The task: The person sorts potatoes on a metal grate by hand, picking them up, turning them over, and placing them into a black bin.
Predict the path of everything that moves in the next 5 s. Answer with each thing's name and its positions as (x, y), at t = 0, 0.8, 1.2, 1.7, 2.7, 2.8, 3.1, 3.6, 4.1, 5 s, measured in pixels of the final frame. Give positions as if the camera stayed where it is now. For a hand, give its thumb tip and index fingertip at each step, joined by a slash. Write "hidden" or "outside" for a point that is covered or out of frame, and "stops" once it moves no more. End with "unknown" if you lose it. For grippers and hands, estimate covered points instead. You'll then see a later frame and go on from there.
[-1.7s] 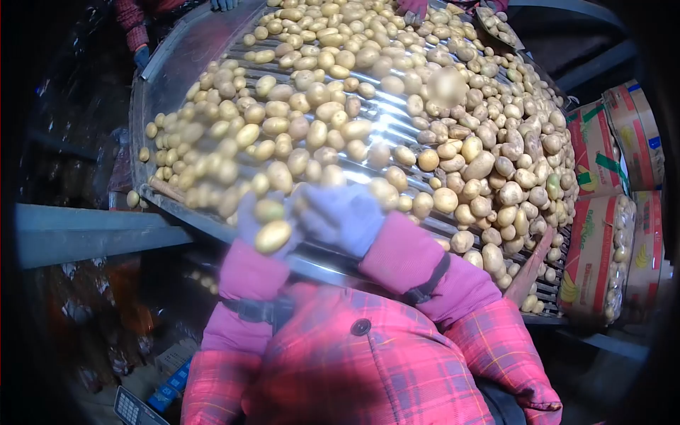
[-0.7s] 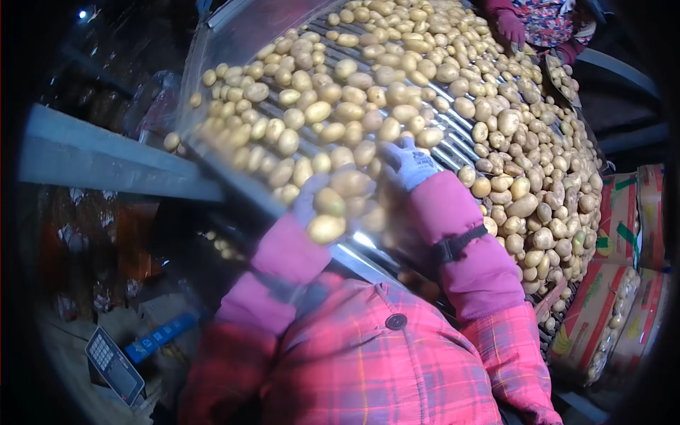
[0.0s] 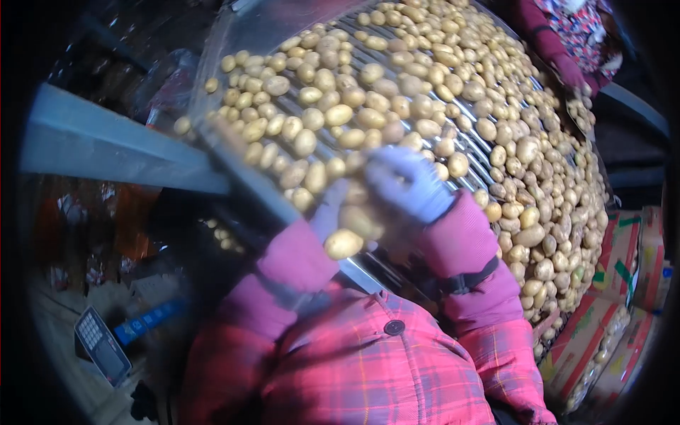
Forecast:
handful of yellow potatoes: (354, 226) (335, 227) (226, 274) hidden hidden hidden hidden hidden hidden hidden
left hand: (339, 179)/(371, 192) (304, 190)/(338, 187) (201, 260)/(223, 244) (151, 195)/(153, 194) (344, 222)/(349, 192) (345, 218)/(349, 190) (348, 214)/(348, 186) (349, 214)/(347, 186) (361, 219)/(363, 188) (361, 139)/(364, 110)
right hand: (374, 177)/(367, 156) (338, 239)/(331, 191) (261, 272)/(242, 234) (317, 274)/(312, 247) (454, 228)/(468, 211) (493, 262)/(510, 250) (450, 240)/(465, 216) (504, 230)/(526, 218) (473, 207)/(490, 183) (405, 120)/(411, 87)

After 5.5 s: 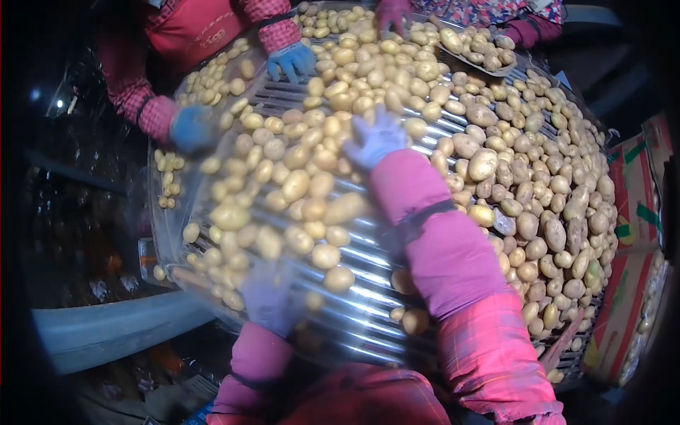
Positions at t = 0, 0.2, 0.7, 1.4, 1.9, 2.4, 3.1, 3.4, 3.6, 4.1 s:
handful of yellow potatoes: hidden hidden hidden hidden hidden hidden hidden hidden (317, 314) (288, 329)
left hand: (302, 297)/(289, 266) (301, 295)/(286, 266) (297, 288)/(286, 264) (294, 283)/(280, 261) (298, 291)/(282, 265) (300, 286)/(284, 264) (291, 288)/(280, 272) (305, 305)/(315, 286) (305, 300)/(330, 289) (289, 332)/(307, 300)
right hand: (347, 150)/(357, 120) (343, 207)/(341, 175) (457, 165)/(460, 147) (498, 230)/(504, 206) (405, 290)/(410, 251) (418, 342)/(430, 314) (357, 262)/(378, 235) (375, 282)/(381, 258) (348, 305)/(341, 260) (400, 238)/(406, 209)

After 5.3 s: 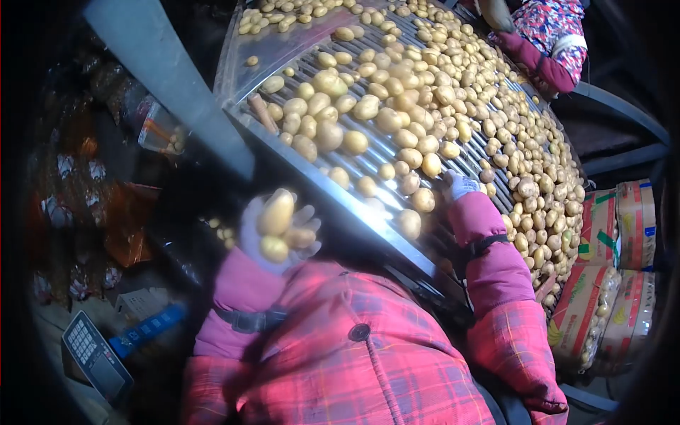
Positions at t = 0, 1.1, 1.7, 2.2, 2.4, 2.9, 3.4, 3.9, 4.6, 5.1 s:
large greenish-yellow potato: (329, 83) (329, 83) (336, 81) (386, 134) (325, 132) hidden hidden hidden hidden hidden
handful of large yellow potatoes: hidden hidden hidden hidden hidden hidden (335, 131) (352, 128) (320, 154) (288, 156)
left hand: (253, 196)/(290, 195) (287, 147)/(299, 152) (343, 87)/(337, 70) (376, 145)/(364, 117) (324, 147)/(318, 122) (325, 153)/(317, 129) (333, 141)/(320, 113) (342, 113)/(342, 113) (288, 131)/(324, 131) (273, 129)/(306, 121)
right hand: (438, 183)/(444, 179) (439, 191)/(438, 187) (436, 185)/(439, 184) (398, 121)/(390, 112) (370, 112)/(361, 93) (360, 36)/(353, 41) (412, 115)/(406, 98) (373, 90)/(365, 90) (334, 102)/(327, 92) (334, 100)/(329, 111)

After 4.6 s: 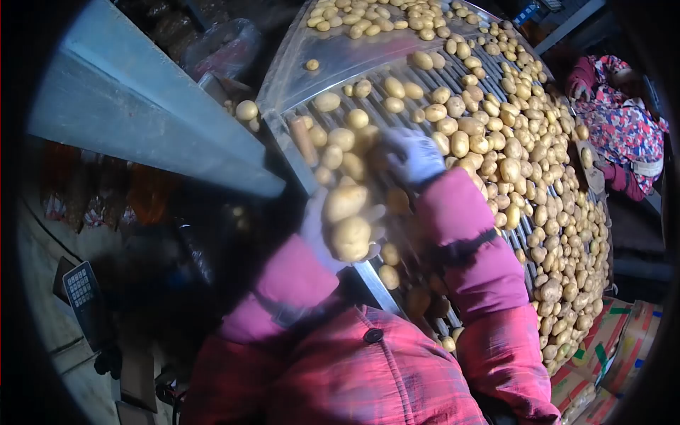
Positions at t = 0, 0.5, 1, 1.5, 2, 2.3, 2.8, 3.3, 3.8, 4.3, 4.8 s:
handful of large yellow potatoes: (348, 221) (314, 209) (380, 208) (383, 216) (377, 215) (397, 225) (256, 251) (206, 286) (166, 266) hidden hidden
large pale oval potato: hidden hidden hidden hidden (510, 165) (511, 197) (335, 250) hidden hidden hidden hidden
left hand: (321, 185)/(362, 194) (306, 175)/(346, 172) (381, 183)/(398, 183) (380, 195)/(397, 192) (402, 233)/(395, 197) (430, 231)/(436, 222) (220, 231)/(257, 222) (180, 272)/(202, 257) (151, 267)/(161, 258) (161, 216)/(179, 204) (357, 230)/(366, 221)
right hand: (386, 154)/(383, 138) (383, 163)/(376, 167) (460, 204)/(453, 188) (420, 224)/(418, 199) (498, 173)/(510, 153) (534, 211)/(520, 177) (359, 264)/(342, 211) (225, 274)/(224, 246) (331, 249)/(318, 226) (313, 251)/(304, 227) (422, 269)/(428, 254)

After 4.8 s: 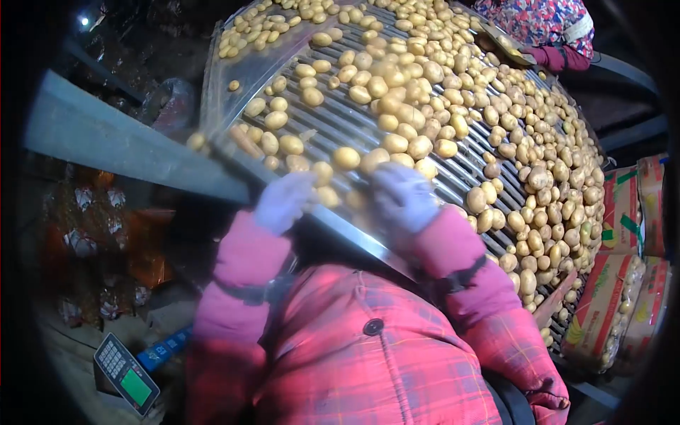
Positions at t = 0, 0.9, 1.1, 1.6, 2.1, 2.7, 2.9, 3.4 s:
handful of yellow potatoes: hidden (351, 163) (355, 175) (308, 144) (297, 149) (309, 146) stops
oval tan potato: hidden hidden hidden hidden hidden hidden (427, 53) (404, 76)
left hand: (305, 185)/(314, 179) (369, 167)/(358, 142) (348, 149)/(361, 151) (290, 126)/(316, 128) (273, 127)/(306, 118) (313, 131)/(315, 128) (305, 132)/(317, 131) (303, 130)/(313, 128)
right hand: (379, 195)/(376, 178) (391, 119)/(399, 113) (378, 120)/(377, 115) (377, 128)/(365, 104) (339, 108)/(336, 96) (391, 61)/(392, 57) (417, 55)/(418, 52) (410, 83)/(411, 83)

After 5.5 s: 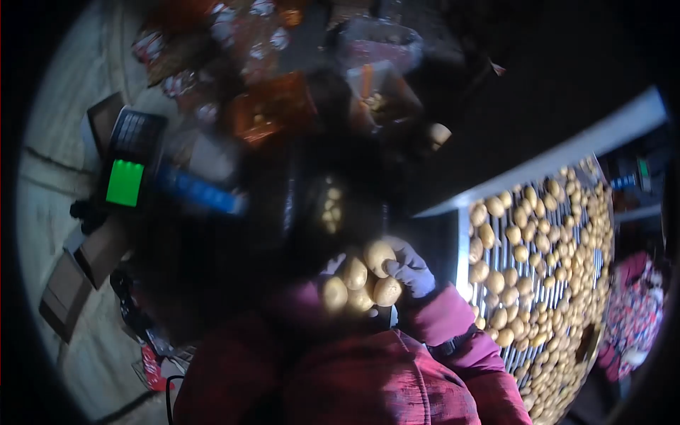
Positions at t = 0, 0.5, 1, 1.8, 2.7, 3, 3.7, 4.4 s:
handful of yellow potatoes: (356, 289) (238, 110) hidden hidden hidden hidden hidden hidden
oval tan potato: (379, 258) (278, 111) hidden hidden hidden hidden hidden hidden
pair of yellow potatoes: hidden hidden hidden hidden hidden (528, 300) (435, 276) hidden
pair of yellow potatoes: hidden hidden hidden hidden hidden (520, 318) (486, 317) hidden
left hand: (361, 259)/(362, 269) (205, 125)/(239, 126) (313, 207)/(331, 217) (497, 298)/(511, 290) (505, 306)/(517, 297) (525, 311)/(524, 303) (443, 244)/(457, 259) (398, 227)/(410, 226)
right hand: (392, 264)/(381, 250) (299, 119)/(288, 125) (390, 265)/(382, 261) (500, 348)/(517, 333) (527, 348)/(531, 338) (510, 327)/(520, 315) (490, 314)/(486, 299) (474, 340)/(469, 327)

